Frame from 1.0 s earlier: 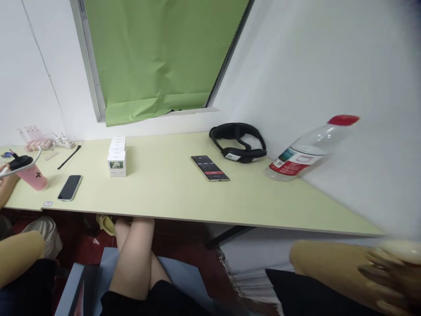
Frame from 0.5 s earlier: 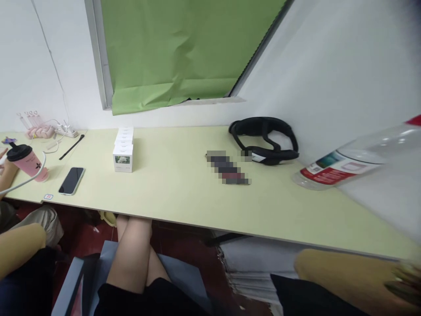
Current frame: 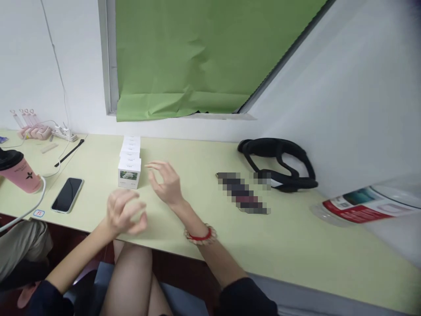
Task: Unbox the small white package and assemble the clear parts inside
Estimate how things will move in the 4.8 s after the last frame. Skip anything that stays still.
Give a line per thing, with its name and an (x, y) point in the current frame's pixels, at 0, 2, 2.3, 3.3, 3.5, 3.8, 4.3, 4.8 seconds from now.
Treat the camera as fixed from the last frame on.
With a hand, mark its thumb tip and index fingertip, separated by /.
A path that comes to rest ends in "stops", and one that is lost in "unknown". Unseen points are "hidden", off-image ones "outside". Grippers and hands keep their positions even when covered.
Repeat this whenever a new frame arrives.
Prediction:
small white box: (129, 175) (131, 171) (131, 167) (135, 176) (139, 178) (139, 179) (136, 176) (134, 175)
left hand: (140, 196)/(137, 184) (135, 179)/(124, 157) (133, 174)/(125, 157) (135, 183)/(128, 178) (140, 188)/(139, 173) (140, 190)/(142, 168) (136, 188)/(138, 167) (136, 186)/(136, 167)
right hand: (154, 171)/(147, 167) (133, 183)/(133, 173) (133, 178)/(133, 170) (140, 174)/(133, 170) (140, 174)/(136, 170) (139, 175)/(140, 168) (144, 170)/(142, 169) (143, 175)/(137, 174)

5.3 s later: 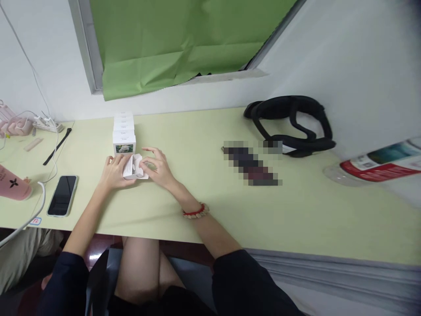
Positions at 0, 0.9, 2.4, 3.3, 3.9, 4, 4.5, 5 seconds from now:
small white box: (133, 167) (132, 169) (93, 167) (95, 166) (91, 160) stops
left hand: (135, 179)/(132, 157) (133, 179)/(131, 159) (136, 165)/(132, 156) (117, 170)/(107, 164) (126, 161)/(124, 155) (140, 169)/(135, 158) (138, 168)/(138, 161) (146, 177)/(147, 166)
right hand: (139, 164)/(139, 168) (150, 155)/(144, 156) (148, 156)/(140, 156) (139, 161)/(143, 155) (138, 162)/(143, 157) (138, 162)/(142, 158) (150, 150)/(149, 146) (150, 153)/(152, 147)

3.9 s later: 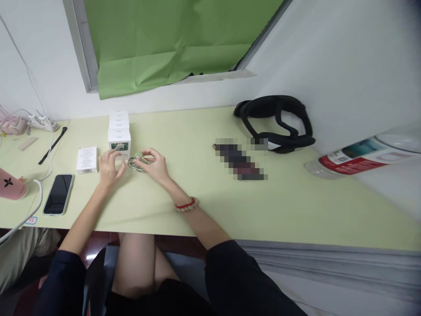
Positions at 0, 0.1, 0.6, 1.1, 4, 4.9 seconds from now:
coiled pale green cable: (137, 162) (136, 163) (137, 165) (140, 163) (138, 160) (152, 155)
left hand: (122, 159)/(119, 153) (135, 167)/(131, 157) (134, 166)/(133, 159) (141, 174)/(142, 164) (145, 169)/(137, 154) (157, 162)/(150, 151)
right hand: (133, 160)/(139, 155) (133, 160)/(137, 156) (145, 148)/(144, 144) (145, 151)/(147, 145) unknown

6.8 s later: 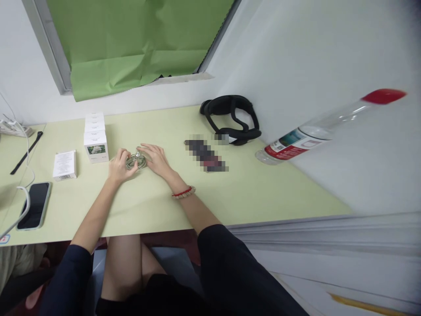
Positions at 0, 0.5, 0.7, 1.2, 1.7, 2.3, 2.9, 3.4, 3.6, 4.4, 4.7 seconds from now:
coiled pale green cable: (136, 161) (136, 157) (134, 155) (137, 155) (140, 154) (139, 151) (139, 151) (138, 152) stops
right hand: (144, 156)/(136, 149) (149, 152)/(147, 147) (151, 153)/(149, 147) (156, 156)/(154, 151) (157, 157)/(155, 154) (160, 154)/(154, 151) (159, 155)/(154, 150) (156, 155)/(153, 152) (157, 154)/(153, 152) (158, 150)/(153, 144) (151, 151)/(148, 147)

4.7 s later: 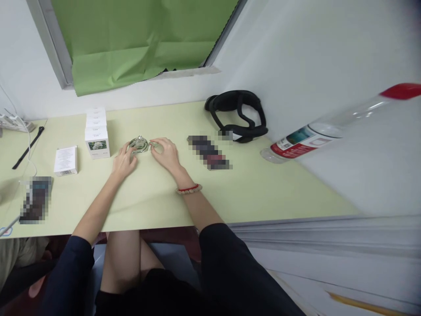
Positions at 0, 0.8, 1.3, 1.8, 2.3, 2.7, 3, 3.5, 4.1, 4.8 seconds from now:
left hand: (133, 157)/(135, 150) (135, 159)/(137, 149) (135, 158)/(135, 147) (136, 159)/(139, 146) (137, 159)/(138, 147) (139, 149)/(134, 136) (134, 146)/(134, 139) (134, 146)/(132, 137) (109, 149)/(84, 140) (108, 153)/(85, 144)
right hand: (152, 147)/(149, 143) (156, 149)/(153, 145) (157, 148)/(154, 143) (155, 149)/(150, 145) (159, 149)/(156, 147) (158, 149)/(154, 147) (158, 149)/(154, 147) (159, 149)/(155, 145) (157, 144)/(150, 143) (141, 153)/(133, 156)

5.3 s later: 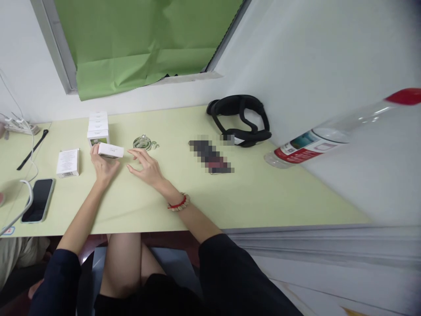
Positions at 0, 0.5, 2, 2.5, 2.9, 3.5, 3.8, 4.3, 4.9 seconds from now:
small white box: (111, 152) (121, 159) (126, 163) (123, 163) (124, 162) (123, 164) (124, 163) (121, 164) (123, 161)
left hand: (115, 160)/(100, 145) (123, 163)/(118, 155) (130, 168)/(124, 158) (123, 164)/(123, 163) (121, 164)/(120, 168) (125, 164)/(123, 166) (125, 165)/(123, 166) (128, 166)/(133, 157) (126, 164)/(130, 153)
right hand: (129, 164)/(125, 154) (129, 165)/(126, 154) (127, 171)/(135, 163) (134, 164)/(129, 158) (136, 159)/(131, 152) (132, 162)/(130, 162) (132, 163)/(130, 158) (126, 168)/(126, 165) (141, 152)/(136, 151)

